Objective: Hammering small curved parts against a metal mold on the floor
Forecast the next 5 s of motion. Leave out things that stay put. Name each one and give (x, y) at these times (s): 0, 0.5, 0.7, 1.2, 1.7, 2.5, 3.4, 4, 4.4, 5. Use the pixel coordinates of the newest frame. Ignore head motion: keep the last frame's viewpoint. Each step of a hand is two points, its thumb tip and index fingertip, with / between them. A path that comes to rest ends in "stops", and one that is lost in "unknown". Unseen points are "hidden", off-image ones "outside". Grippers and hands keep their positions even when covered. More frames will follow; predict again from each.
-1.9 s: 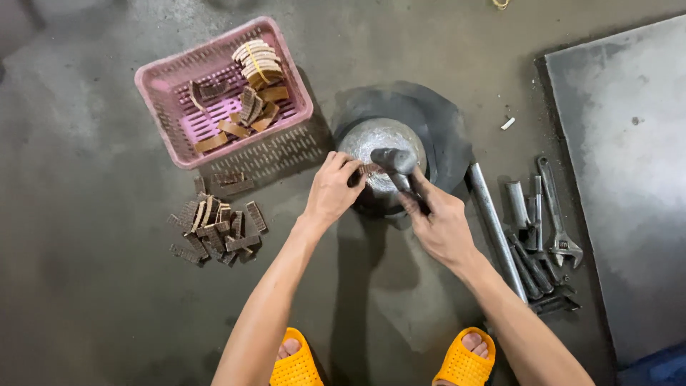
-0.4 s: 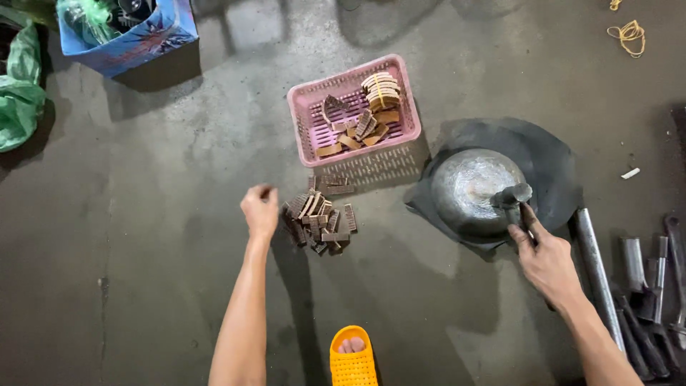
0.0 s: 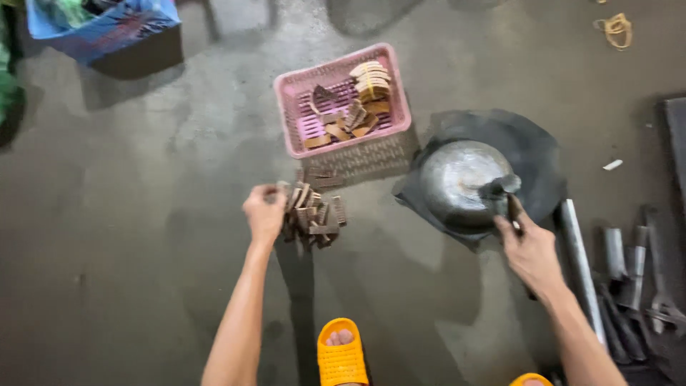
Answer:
metal hammer: (508, 210) (521, 213) (522, 212) (491, 202) (499, 190) (512, 195) (499, 189) (511, 209) stops
small curved brown ribbed part: (274, 196) (463, 186) (460, 184) (454, 190) (460, 189) (462, 187) (458, 185) (394, 152) (315, 127) (315, 127)
left hand: (282, 193)/(277, 191) (470, 186)/(470, 181) (454, 191)/(451, 176) (452, 195)/(449, 187) (452, 194)/(448, 185) (457, 198)/(466, 186) (452, 195)/(447, 183) (394, 160)/(387, 153) (278, 179)/(273, 179) (289, 205)/(287, 207)
right hand: (499, 224)/(509, 201) (520, 219)/(526, 206) (519, 220)/(525, 203) (488, 212)/(493, 184) (494, 205)/(503, 179) (505, 208)/(514, 184) (493, 207)/(501, 181) (504, 221)/(515, 198) stops

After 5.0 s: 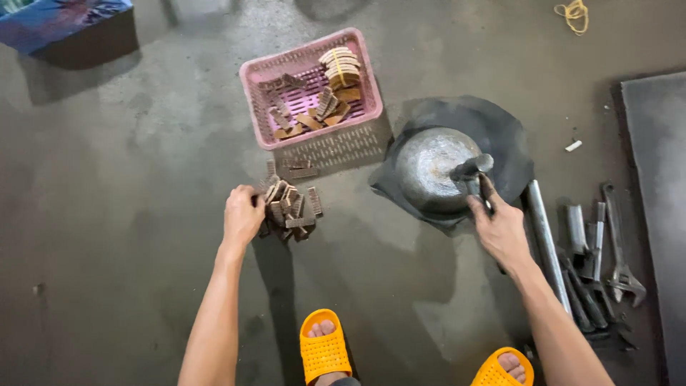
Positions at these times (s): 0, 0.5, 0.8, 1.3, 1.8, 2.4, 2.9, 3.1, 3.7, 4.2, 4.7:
metal hammer: (476, 190) (478, 190) (478, 192) (470, 179) (469, 179) (462, 177) (464, 183) (467, 181) (473, 184) (465, 174) (466, 190)
small curved brown ribbed part: (258, 200) (251, 198) (393, 177) (434, 172) (434, 170) (431, 173) (433, 174) (431, 177) (430, 170) (433, 168) (399, 158)
left hand: (261, 198)/(259, 199) (258, 203)/(255, 202) (394, 188)/(393, 175) (429, 180)/(425, 171) (428, 179)/(422, 169) (425, 182)/(420, 171) (423, 181)/(417, 173) (423, 184)/(417, 175) (425, 182)/(424, 166) (425, 179)/(421, 170) (397, 164)/(393, 159)
right hand: (469, 202)/(479, 178) (470, 202)/(480, 178) (470, 202)/(481, 180) (466, 194)/(475, 169) (461, 192)/(473, 167) (460, 194)/(465, 163) (459, 194)/(469, 168) (466, 196)/(471, 168) (472, 197)/(481, 175) (465, 194)/(468, 164) (463, 204)/(471, 178)

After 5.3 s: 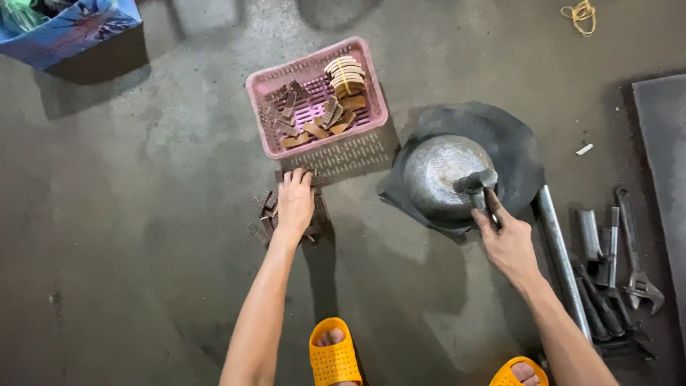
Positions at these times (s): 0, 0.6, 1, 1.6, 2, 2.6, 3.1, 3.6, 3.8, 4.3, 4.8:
metal hammer: (480, 203) (497, 201) (479, 193) (483, 188) (477, 192) (491, 195) (475, 193) (475, 189) (483, 191) (493, 197) (491, 201)
small curved brown ribbed part: (303, 177) (431, 177) (439, 180) (444, 179) (443, 178) (446, 182) (439, 180) (437, 181) (418, 175) hidden hidden
small curved brown ribbed part: hidden (308, 176) (308, 176) (308, 176) (308, 176) (308, 176) (308, 176) (308, 176) (308, 176) (308, 176) (325, 174)
left hand: (310, 186)/(311, 177) (428, 179)/(429, 176) (439, 187)/(434, 178) (436, 186)/(431, 175) (434, 186)/(427, 179) (433, 189)/(440, 176) (435, 188)/(430, 180) (432, 189)/(423, 183) (417, 183)/(412, 178) (261, 147)/(260, 146) (323, 190)/(319, 178)
right hand: (474, 216)/(484, 193) (496, 202)/(501, 188) (478, 206)/(486, 182) (475, 202)/(486, 174) (470, 204)/(480, 174) (488, 209)/(497, 185) (474, 205)/(482, 179) (476, 205)/(479, 175) (482, 208)/(489, 185) (491, 208)/(495, 199) (480, 214)/(492, 193)

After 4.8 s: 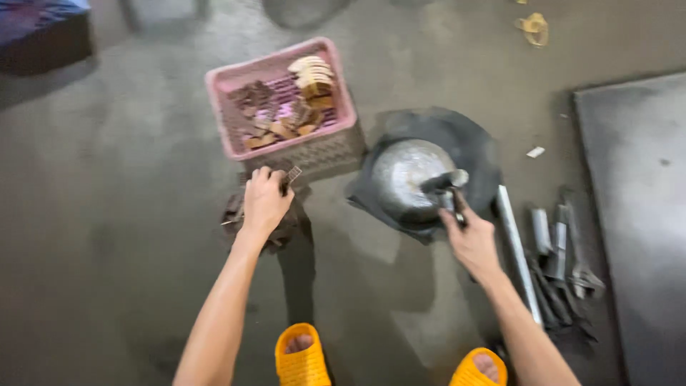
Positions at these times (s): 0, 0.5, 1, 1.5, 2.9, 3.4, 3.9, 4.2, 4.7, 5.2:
metal hammer: (450, 202) (463, 199) (432, 194) (439, 195) (438, 191) (447, 196) (477, 203) (494, 210) (445, 200) (435, 207)
round domed metal mold: (414, 180) (414, 180) (414, 180) (414, 180) (414, 180) (414, 180) (414, 180) (414, 180) (395, 182) (398, 182)
black rubber mat: (430, 169) (430, 169) (430, 169) (430, 169) (430, 169) (430, 169) (430, 169) (427, 170) (413, 177) (413, 177)
small curved brown ribbed part: (289, 177) (412, 181) (406, 186) (407, 186) (411, 185) (379, 175) hidden hidden hidden hidden
left hand: (288, 193)/(283, 181) (403, 194)/(403, 177) (403, 193)/(397, 182) (402, 189)/(392, 184) (404, 194)/(398, 181) (381, 181)/(377, 176) (378, 211)/(378, 206) (414, 235)/(417, 227) (373, 229)/(374, 223) (288, 211)/(287, 202)
right hand: (441, 214)/(452, 194) (457, 206)/(465, 189) (437, 211)/(437, 179) (438, 207)/(444, 176) (440, 204)/(444, 174) (443, 212)/(450, 188) (476, 205)/(481, 195) (493, 216)/(498, 205) (443, 210)/(451, 192) (430, 216)/(441, 193)

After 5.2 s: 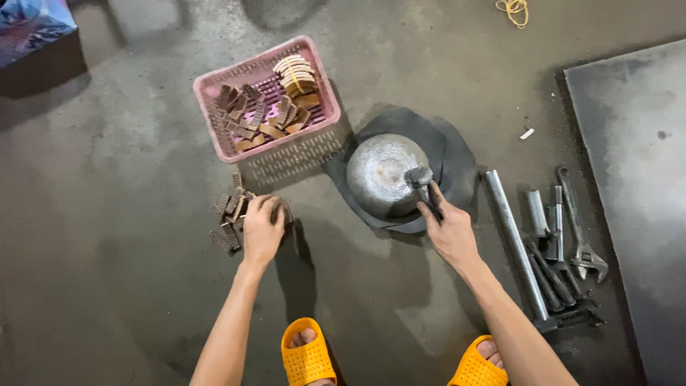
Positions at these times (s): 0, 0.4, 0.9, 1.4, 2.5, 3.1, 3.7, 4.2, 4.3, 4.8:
metal hammer: (424, 196) (426, 196) (433, 196) (463, 200) (399, 186) (409, 180) (430, 190) (429, 192) (421, 190) (401, 184)
small curved brown ribbed part: hidden hidden (265, 229) (368, 176) (372, 181) (379, 177) (384, 173) (383, 181) (384, 180) (375, 183)
left hand: (283, 210)/(281, 201) (283, 203)/(283, 195) (268, 235)/(264, 222) (363, 182)/(365, 173) (372, 189)/(367, 176) (373, 187)/(365, 177) (375, 182)/(386, 176) (376, 195)/(373, 180) (377, 192)/(373, 179) (372, 184)/(371, 177)
right hand: (419, 205)/(430, 182) (422, 206)/(432, 184) (424, 207)/(431, 195) (461, 201)/(471, 192) (403, 198)/(402, 169) (405, 195)/(408, 166) (427, 205)/(433, 183) (425, 206)/(431, 184) (420, 205)/(425, 181) (409, 204)/(403, 171)

